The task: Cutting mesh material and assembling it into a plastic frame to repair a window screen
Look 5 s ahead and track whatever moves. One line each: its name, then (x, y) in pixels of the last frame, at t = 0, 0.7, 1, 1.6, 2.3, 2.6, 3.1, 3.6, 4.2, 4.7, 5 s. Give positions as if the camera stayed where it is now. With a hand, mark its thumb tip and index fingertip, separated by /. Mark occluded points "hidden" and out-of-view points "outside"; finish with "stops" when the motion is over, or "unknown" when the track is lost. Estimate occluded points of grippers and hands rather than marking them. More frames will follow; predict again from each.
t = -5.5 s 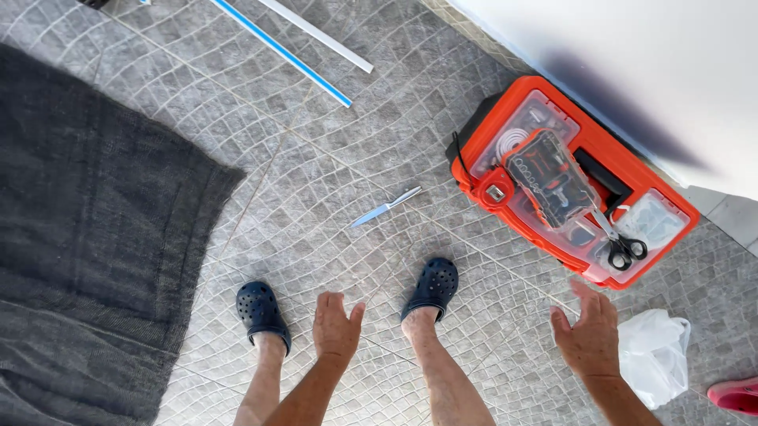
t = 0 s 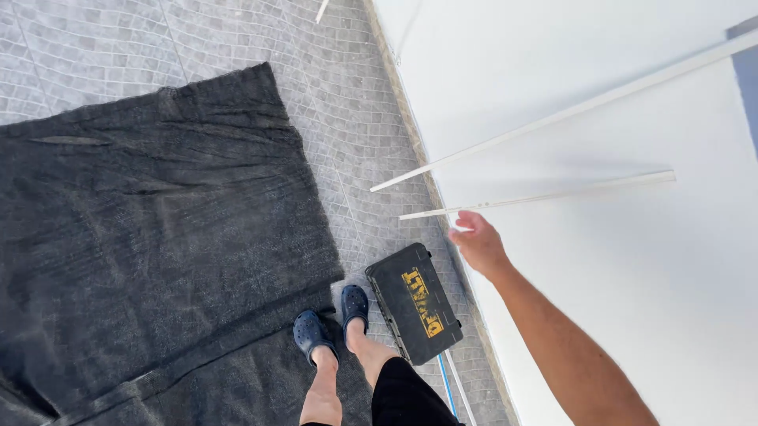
white plastic channel base with blue tape: (568, 112) (677, 82) (559, 206) hidden hidden hidden hidden hidden hidden hidden hidden
white plastic channel cover strip: (568, 112) (679, 85) (566, 212) hidden hidden hidden hidden hidden hidden hidden hidden
right hand: (451, 236)/(465, 222) (568, 128)/(564, 127) (474, 263)/(463, 262) (484, 417)/(459, 329) unknown

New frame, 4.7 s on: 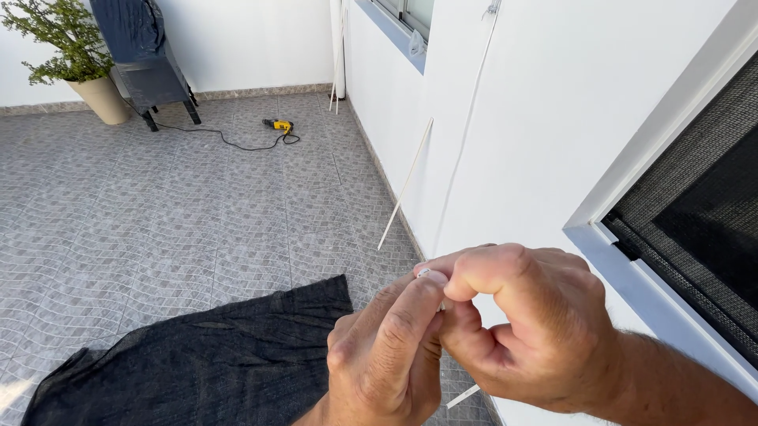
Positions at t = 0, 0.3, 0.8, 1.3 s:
white plastic channel base with blue tape: (429, 282) (428, 284) (427, 301) (392, 333)
white plastic channel cover strip: (443, 290) (440, 282) (442, 284) (483, 304)
left hand: (444, 304)/(437, 280) (442, 309)/(438, 285) (431, 315)/(424, 281) (384, 332)/(337, 284)
right hand: (443, 290)/(457, 289) (457, 281)/(449, 278) (473, 251)/(441, 256) (504, 245)/(533, 186)

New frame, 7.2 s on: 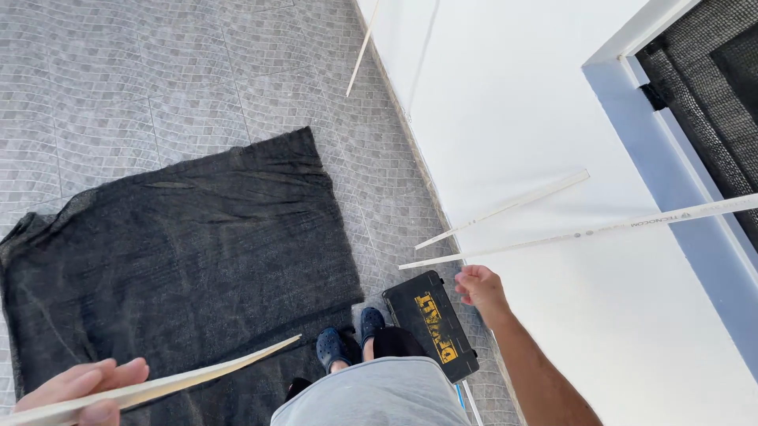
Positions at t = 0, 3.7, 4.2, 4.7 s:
right hand: (459, 276)/(462, 271) outside outside outside

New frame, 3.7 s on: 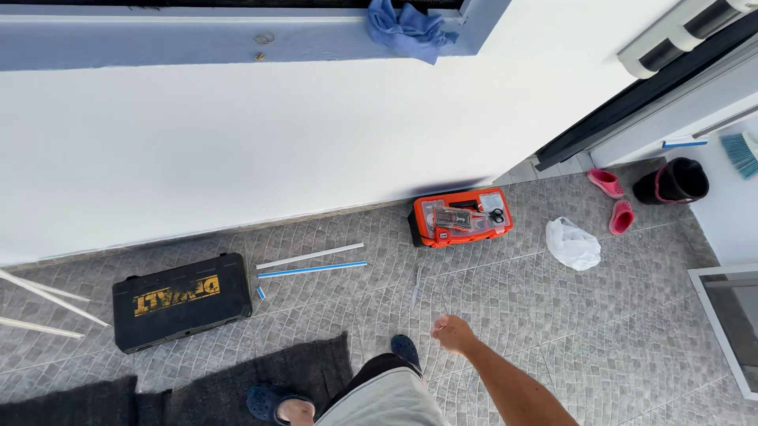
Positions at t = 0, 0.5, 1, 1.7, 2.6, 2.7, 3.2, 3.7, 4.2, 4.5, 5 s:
right hand: (432, 332)/(434, 330) (510, 317)/(511, 316) (517, 271)/(516, 270) (460, 240)/(457, 211) (471, 202)/(470, 201) (473, 204)/(472, 200) (468, 228)/(465, 225) stops

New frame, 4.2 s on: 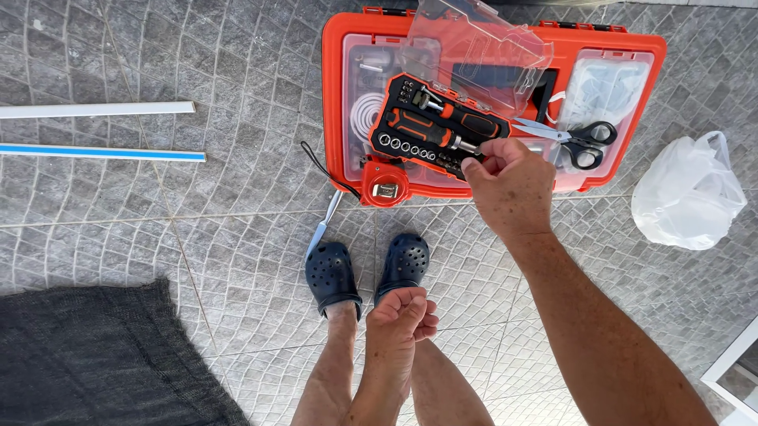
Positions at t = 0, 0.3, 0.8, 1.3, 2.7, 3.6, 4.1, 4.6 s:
black and orange ratchet screwdriver: (429, 130) (429, 130) (427, 132) (449, 150) (479, 188) (411, 310) (412, 324) (401, 329)
left hand: (422, 299)/(428, 295) (422, 296)/(428, 293) (432, 293)/(438, 291) (426, 289)/(433, 285) (436, 295)/(422, 266) (378, 277)/(386, 272) (400, 281)/(408, 276) (398, 283)/(404, 277)
right hand: (469, 160)/(479, 153) (465, 161)/(467, 141) (460, 161)/(469, 159) (483, 186)/(495, 180) (477, 205)/(494, 179) (435, 342)/(422, 305) (523, 62)/(533, 22) (552, 113)/(555, 110)

